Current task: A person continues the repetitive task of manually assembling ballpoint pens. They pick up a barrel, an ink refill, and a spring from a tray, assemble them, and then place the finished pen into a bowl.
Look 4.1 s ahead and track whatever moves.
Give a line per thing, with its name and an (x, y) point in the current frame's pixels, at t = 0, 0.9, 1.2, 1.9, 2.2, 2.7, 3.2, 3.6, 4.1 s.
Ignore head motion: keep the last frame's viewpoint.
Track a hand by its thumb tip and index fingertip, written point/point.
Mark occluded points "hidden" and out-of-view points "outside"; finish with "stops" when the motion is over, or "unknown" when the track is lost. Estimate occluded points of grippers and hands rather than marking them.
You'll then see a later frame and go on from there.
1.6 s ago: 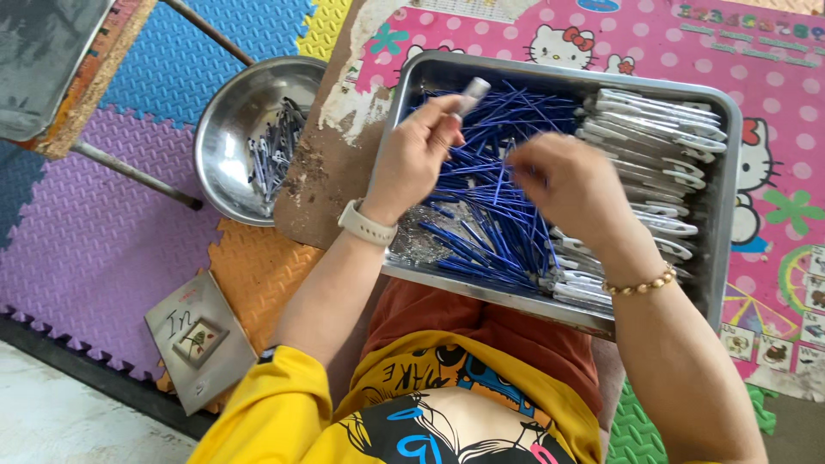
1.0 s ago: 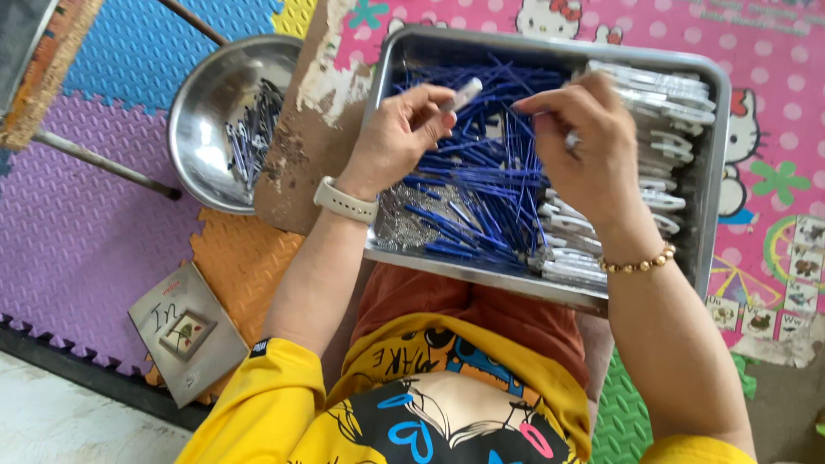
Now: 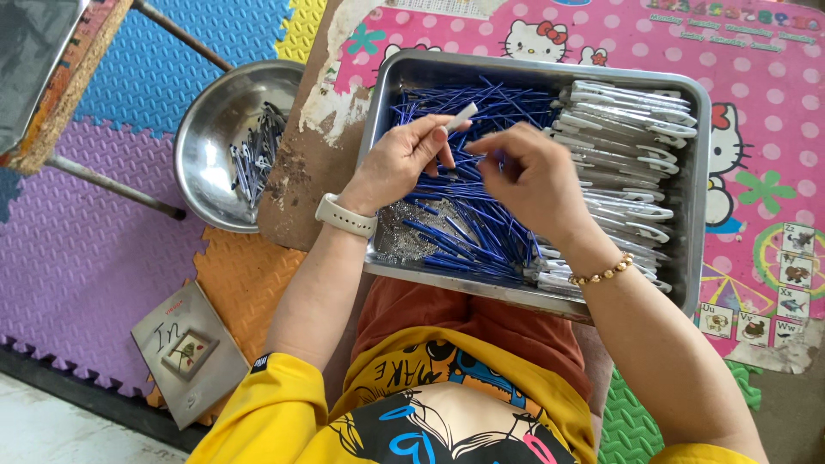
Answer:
white pen barrel: (458, 120) (471, 138) (445, 103) (449, 106) (447, 105) (444, 104) (448, 108) (453, 111) (462, 129)
blue ink refill: hidden hidden hidden hidden hidden hidden hidden (509, 151) (554, 132)
left hand: (446, 129)/(468, 125) (457, 149)/(480, 144) (435, 122)/(460, 109) (439, 119)/(460, 113) (436, 119)/(458, 114) (435, 119)/(457, 112) (437, 120)/(459, 115) (441, 125)/(461, 121) (451, 139)/(469, 131)
right hand: (487, 167)/(472, 149) (496, 142)/(490, 129) (452, 185)/(452, 178) (430, 203)/(417, 186) (441, 194)/(441, 187) (462, 189)/(451, 181) (451, 227)/(451, 217) (502, 150)/(484, 142) (532, 124)/(514, 119)

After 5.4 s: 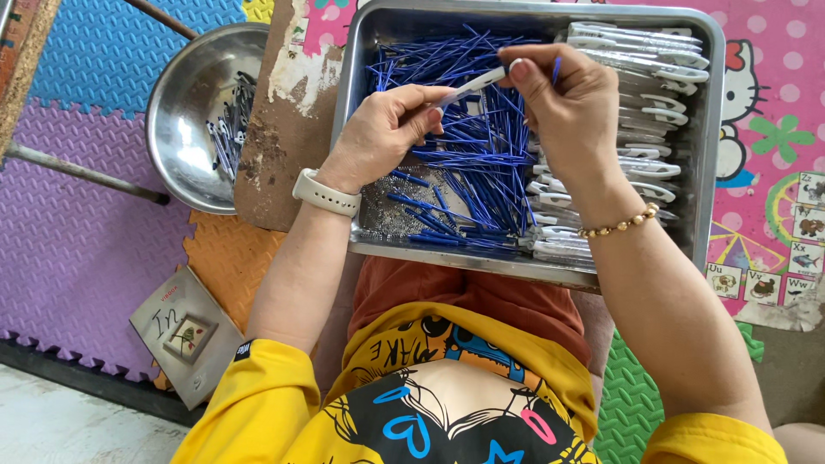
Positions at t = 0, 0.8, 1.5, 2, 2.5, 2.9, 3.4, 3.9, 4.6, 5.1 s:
white pen barrel: (474, 85) (485, 87) (487, 82) (483, 91) (457, 60) (452, 53) (455, 60) (460, 68) (470, 82) (476, 81)
blue ink refill: (556, 72) (565, 73) (573, 68) (559, 76) (537, 80) (489, 104) (499, 77) (471, 102) hidden hidden
left hand: (442, 116)/(455, 92) (447, 123)/(463, 96) (445, 119)/(465, 96) (450, 120)/(470, 113) (433, 97)/(452, 97) (430, 91)/(445, 95) (432, 97)/(447, 103) (438, 100)/(451, 104) (448, 112)/(459, 107) (454, 109)/(464, 94)
right hand: (513, 61)/(503, 56) (523, 59)/(522, 74) (532, 51)/(529, 61) (514, 62)/(515, 63) (576, 38)/(517, 62) (485, 115)/(472, 93) (492, 87)/(468, 77) (471, 110)/(450, 96) (463, 103)/(443, 88) (475, 101)/(450, 81)

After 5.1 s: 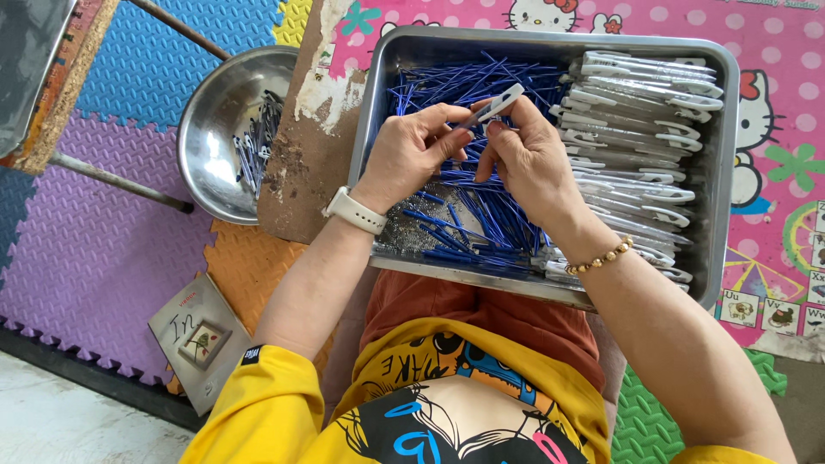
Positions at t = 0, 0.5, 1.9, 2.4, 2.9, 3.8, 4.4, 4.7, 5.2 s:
white pen barrel: (495, 106) (500, 106) (488, 91) (494, 96) (496, 100) (494, 99) (499, 103) (499, 101) (502, 91)
left hand: (473, 132)/(483, 118) (472, 127)/(485, 114) (459, 118)/(477, 123) (469, 126)/(483, 132) (473, 135)/(481, 130) (473, 129)/(476, 118) (474, 134)/(479, 122) (474, 139)/(481, 122) (486, 135)/(487, 122)
right hand: (493, 124)/(470, 105) (502, 120)/(481, 102) (545, 80)/(520, 86) (494, 118)/(489, 104) (497, 118)/(489, 113) (497, 120)/(492, 112) (495, 120)/(491, 118) (498, 115)/(492, 115) (508, 106)/(501, 104)

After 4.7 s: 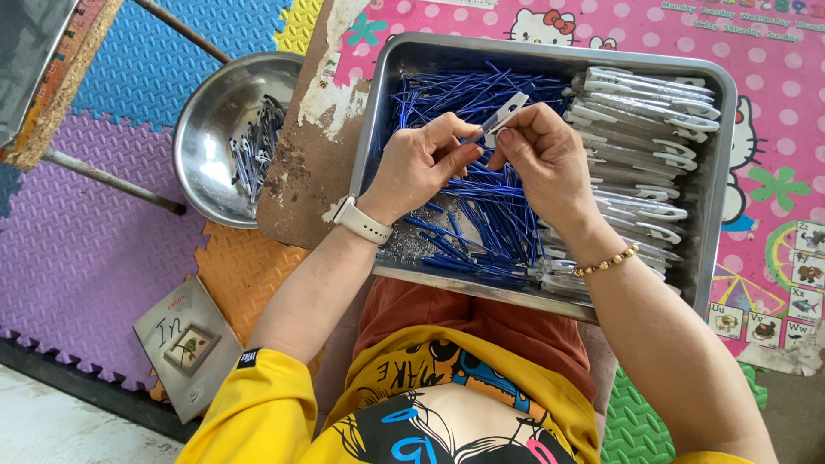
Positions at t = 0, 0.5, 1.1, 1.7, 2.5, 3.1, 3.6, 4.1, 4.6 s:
left hand: (476, 150)/(484, 134) (488, 146)/(490, 134) (481, 145)/(490, 147) (467, 128)/(479, 138) (483, 145)/(485, 142) (488, 151)/(480, 146) (488, 143)/(476, 144) (488, 150)/(476, 141) (493, 151)/(479, 146)
right hand: (500, 128)/(495, 128) (510, 120)/(504, 118) (535, 99)/(545, 115) (545, 107)/(517, 121) (501, 131)/(499, 123) (503, 130)/(500, 121) stops

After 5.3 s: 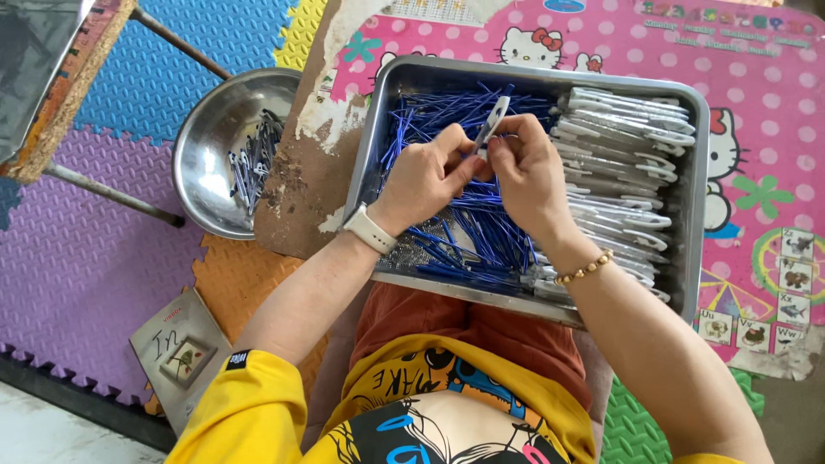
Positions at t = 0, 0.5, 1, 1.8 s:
white pen barrel: (491, 122) (504, 129) (483, 116) (430, 97)
left hand: (482, 161)/(476, 157) (472, 153)/(484, 164) (463, 141)/(465, 138) (425, 109)/(450, 121)
right hand: (495, 139)/(485, 129) (537, 104)/(532, 112) (568, 100)/(574, 102) (479, 187)/(492, 187)

